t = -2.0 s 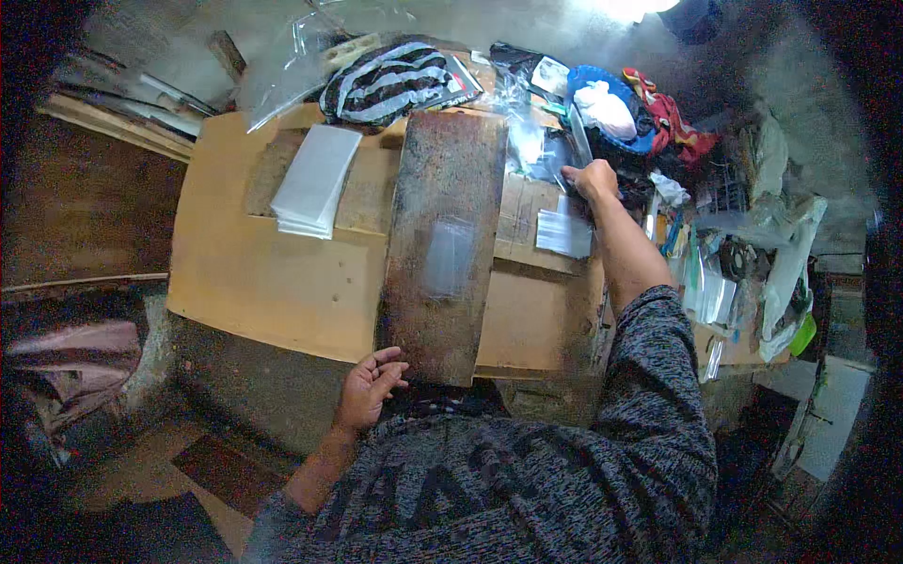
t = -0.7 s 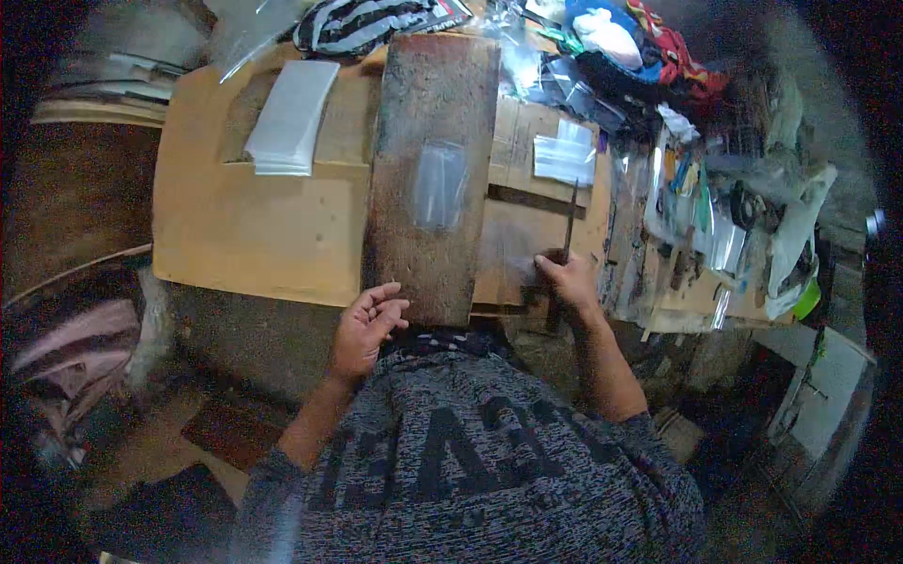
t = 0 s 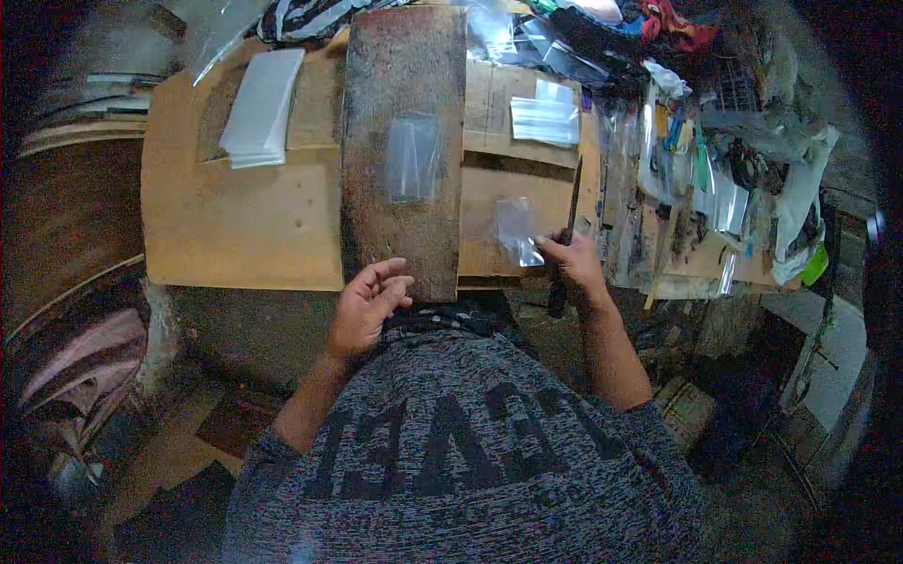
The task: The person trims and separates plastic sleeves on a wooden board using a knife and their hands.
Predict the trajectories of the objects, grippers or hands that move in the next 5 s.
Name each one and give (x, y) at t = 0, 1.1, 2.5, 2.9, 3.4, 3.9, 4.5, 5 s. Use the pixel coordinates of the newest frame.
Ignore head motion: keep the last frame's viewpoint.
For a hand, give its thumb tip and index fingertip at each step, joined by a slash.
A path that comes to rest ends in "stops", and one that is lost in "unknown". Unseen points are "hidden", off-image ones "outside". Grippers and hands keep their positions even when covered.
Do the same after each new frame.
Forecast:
dark kitchen knife: (569, 230) (578, 230) (554, 260) (528, 263) (515, 254) (505, 294) (514, 279) (481, 297)
single clear plastic sleeve: (518, 231) (513, 238) (465, 269) (436, 274) (420, 275) (423, 296) (416, 287) (418, 281)
left hand: (400, 282)/(401, 264) (422, 286)/(421, 266) (427, 291)/(431, 278) (374, 271)/(388, 262) (379, 286)/(381, 269) (395, 307)/(399, 296) (396, 281)/(403, 293) (401, 291)/(406, 296)
right hand: (539, 239)/(543, 245) (542, 239)/(545, 238) (507, 280)/(506, 272) (478, 284)/(479, 272) (465, 282)/(464, 271) (462, 296)/(465, 284) (502, 302)/(506, 269) (491, 323)/(497, 287)

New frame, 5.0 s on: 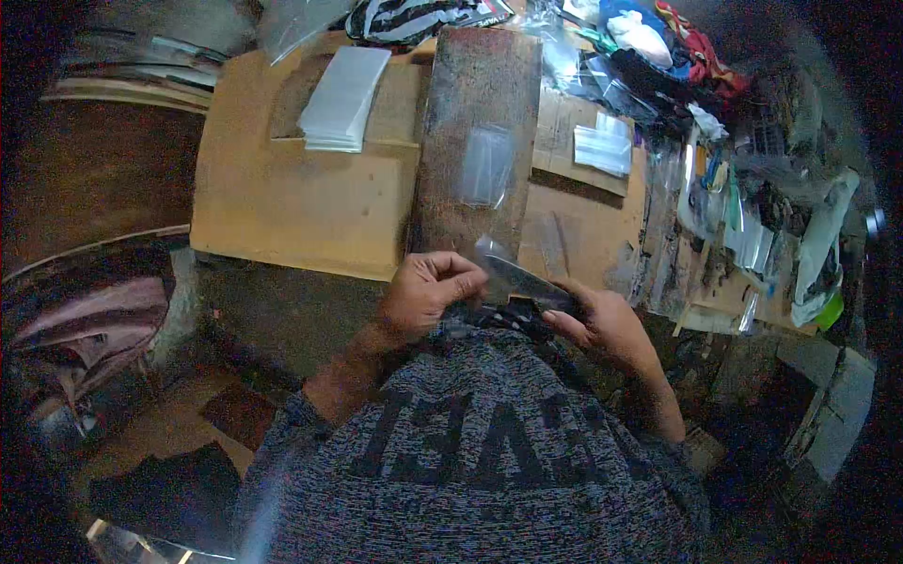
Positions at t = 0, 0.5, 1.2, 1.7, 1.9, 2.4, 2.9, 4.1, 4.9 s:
dark kitchen knife: (545, 293) (523, 284) (564, 242) (569, 251) (570, 249) (569, 246) (570, 246) (528, 288) (502, 281)
single clear plastic sleeve: (494, 269) (482, 287) (488, 267) (472, 265) (469, 268) (476, 269) (476, 270) (459, 257) (461, 280)
left hand: (478, 276)/(480, 282) (489, 310)/(490, 307) (458, 258)/(464, 261) (442, 259)/(458, 272) (436, 260)/(456, 273) (445, 277)/(447, 263) (443, 277)/(442, 260) (445, 260)/(447, 264) (464, 298)/(469, 290)
right hand: (553, 316)/(558, 287) (528, 302)/(531, 268) (518, 267)/(521, 255) (522, 268)/(526, 257) (523, 268)/(527, 252) (516, 270)/(524, 247) (518, 273)/(525, 251) (535, 310)/(537, 280) (509, 300)/(508, 271)

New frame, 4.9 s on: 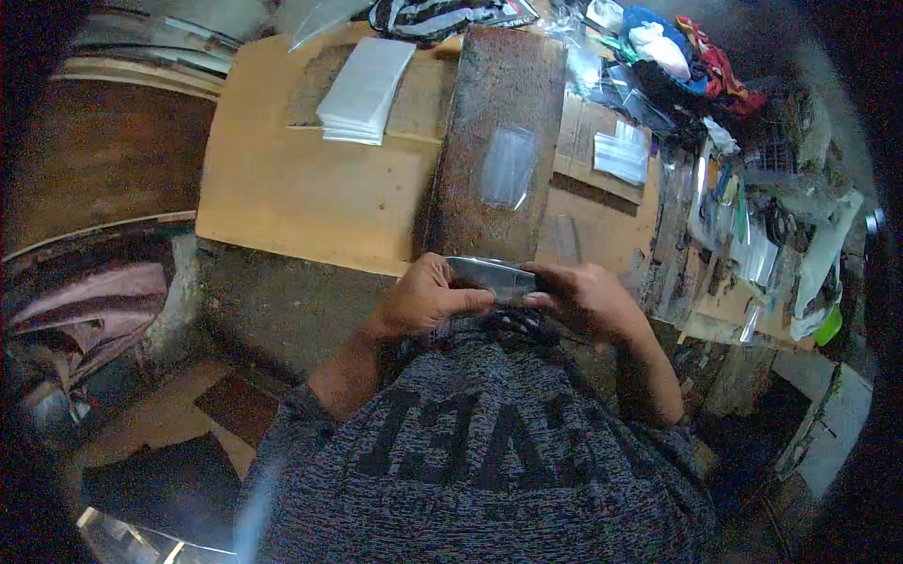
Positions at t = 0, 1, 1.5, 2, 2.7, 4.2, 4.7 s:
dark kitchen knife: (525, 282) (558, 153) (606, 227) stops
single clear plastic sleeve: (487, 279) (505, 167) hidden hidden hidden hidden hidden
small stack of clear plastic sleeves: (508, 166) (508, 166) (508, 166) (508, 166) (511, 163) (539, 170) (550, 168)
left hand: (489, 298)/(493, 290) (467, 258)/(458, 230) (466, 257)/(455, 227) (490, 231)/(476, 187) (512, 210)/(498, 155) (523, 202)/(529, 149) (538, 200)/(553, 152)
right hand: (533, 301)/(531, 272) (531, 156)/(549, 150) (603, 239)/(612, 221) (609, 240)/(620, 222) (524, 180)/(550, 175) (550, 176)/(549, 180) (554, 172)/(556, 174)

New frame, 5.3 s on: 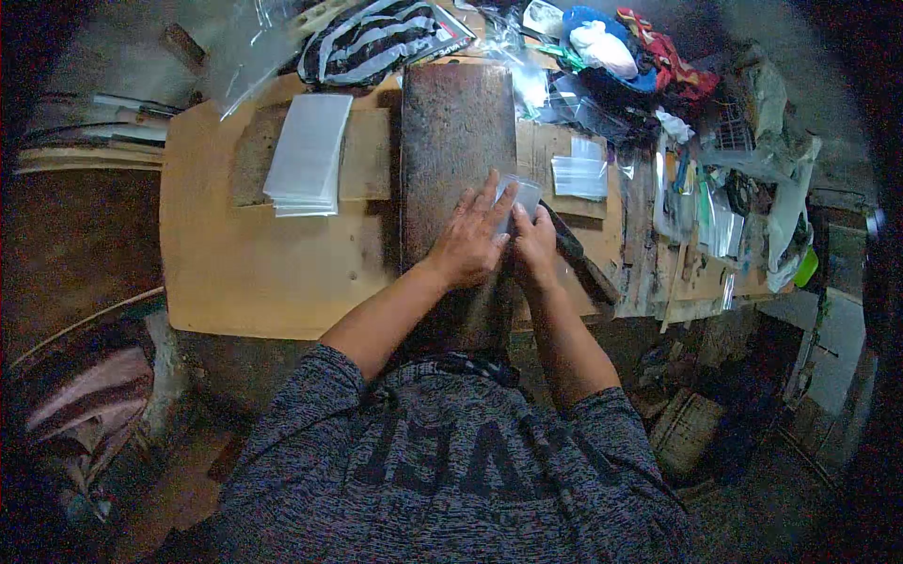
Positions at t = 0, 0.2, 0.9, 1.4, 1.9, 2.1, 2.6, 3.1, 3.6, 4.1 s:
small stack of clear plastic sleeves: (516, 207) (518, 209) (487, 272) (458, 290) (462, 289) (466, 267) (459, 262) (468, 259) (469, 252) (468, 237)
left hand: (508, 238)/(517, 188) (507, 237)/(516, 187) (486, 267)/(491, 256) (448, 271)/(454, 269) (462, 277)/(465, 260) (461, 246)/(462, 232) (460, 248)/(465, 232) (451, 251)/(451, 242) (453, 254)/(456, 238) (459, 242)/(463, 235)
right hand: (516, 205)/(516, 203) (520, 202)/(517, 200) (490, 261)/(489, 251) (479, 278)/(480, 273) (473, 280)/(468, 263) (465, 273)/(462, 247) (462, 270)/(468, 248) (492, 257)/(495, 247) (490, 250)/(493, 232) (482, 237)/(482, 231)

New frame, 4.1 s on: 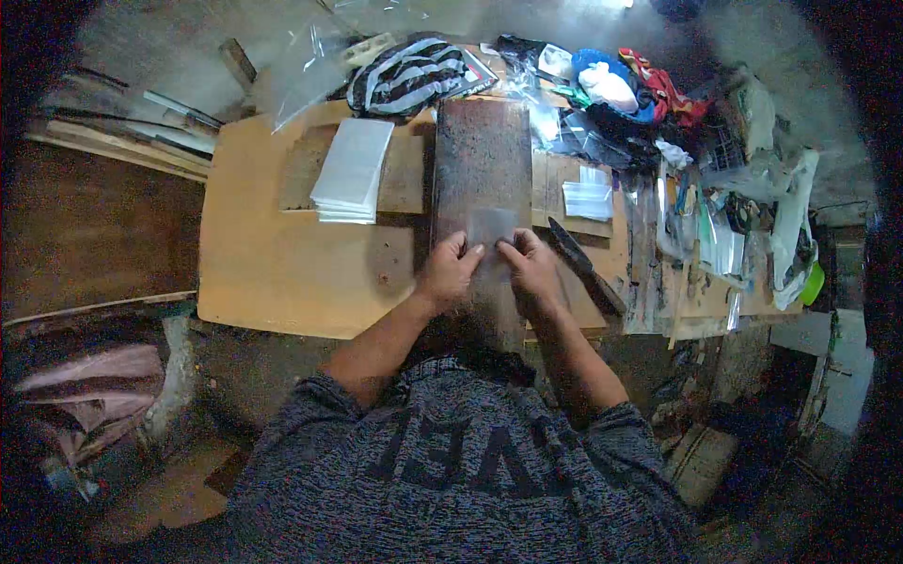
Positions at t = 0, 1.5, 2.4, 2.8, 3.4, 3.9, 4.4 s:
small stack of clear plastic sleeves: (490, 243) (473, 246) (477, 261) (487, 252) (475, 241) (474, 250) (473, 253)
left hand: (481, 246)/(485, 242) (460, 249)/(444, 219) (470, 274)/(478, 259) (476, 253)/(478, 250) (475, 220)/(501, 216) (483, 247)/(502, 231) (483, 244)/(506, 238)
right hand: (501, 244)/(502, 239) (501, 257)/(502, 246) (488, 275)/(491, 262) (490, 254)/(489, 243) (491, 254)/(505, 222) (482, 292)/(462, 210) (479, 263)/(464, 203)

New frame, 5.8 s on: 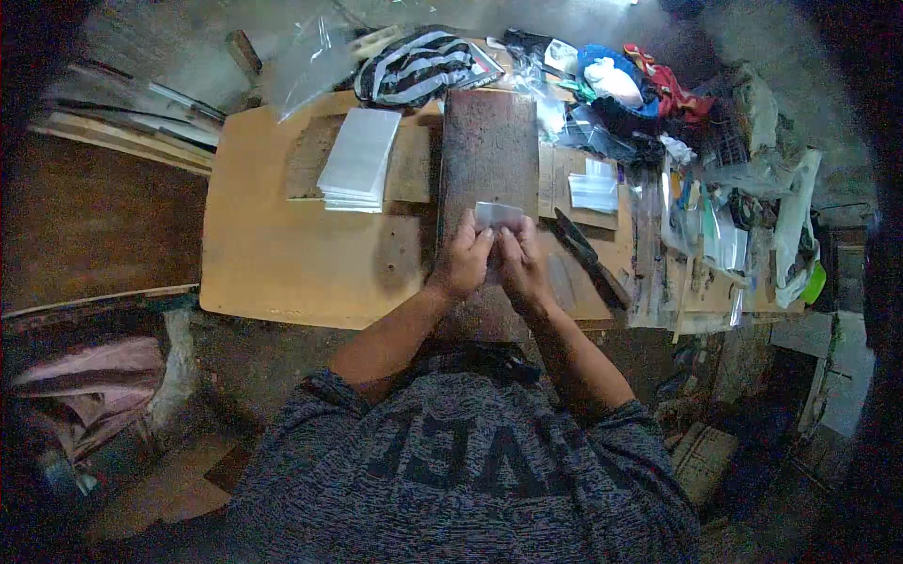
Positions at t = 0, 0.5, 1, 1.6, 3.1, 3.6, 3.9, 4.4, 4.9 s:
small stack of clear plastic sleeves: (495, 237) (488, 251) (480, 239) (498, 251) (478, 247) (482, 259) (482, 262) (485, 254) (497, 263)
left hand: (492, 230)/(493, 213) (493, 234)/(506, 232) (483, 219)/(499, 214) (487, 242)/(488, 235) (484, 222)/(509, 214) (485, 240)/(511, 236) (496, 270)/(510, 246) (484, 242)/(503, 235) (497, 249)/(515, 252)
right hand: (504, 232)/(502, 223) (500, 237)/(493, 223) (481, 241)/(480, 226) (520, 247)/(521, 242) (501, 258)/(515, 230) (490, 293)/(471, 222) (487, 284)/(468, 223) (489, 268)/(508, 194) (512, 237)/(510, 235)

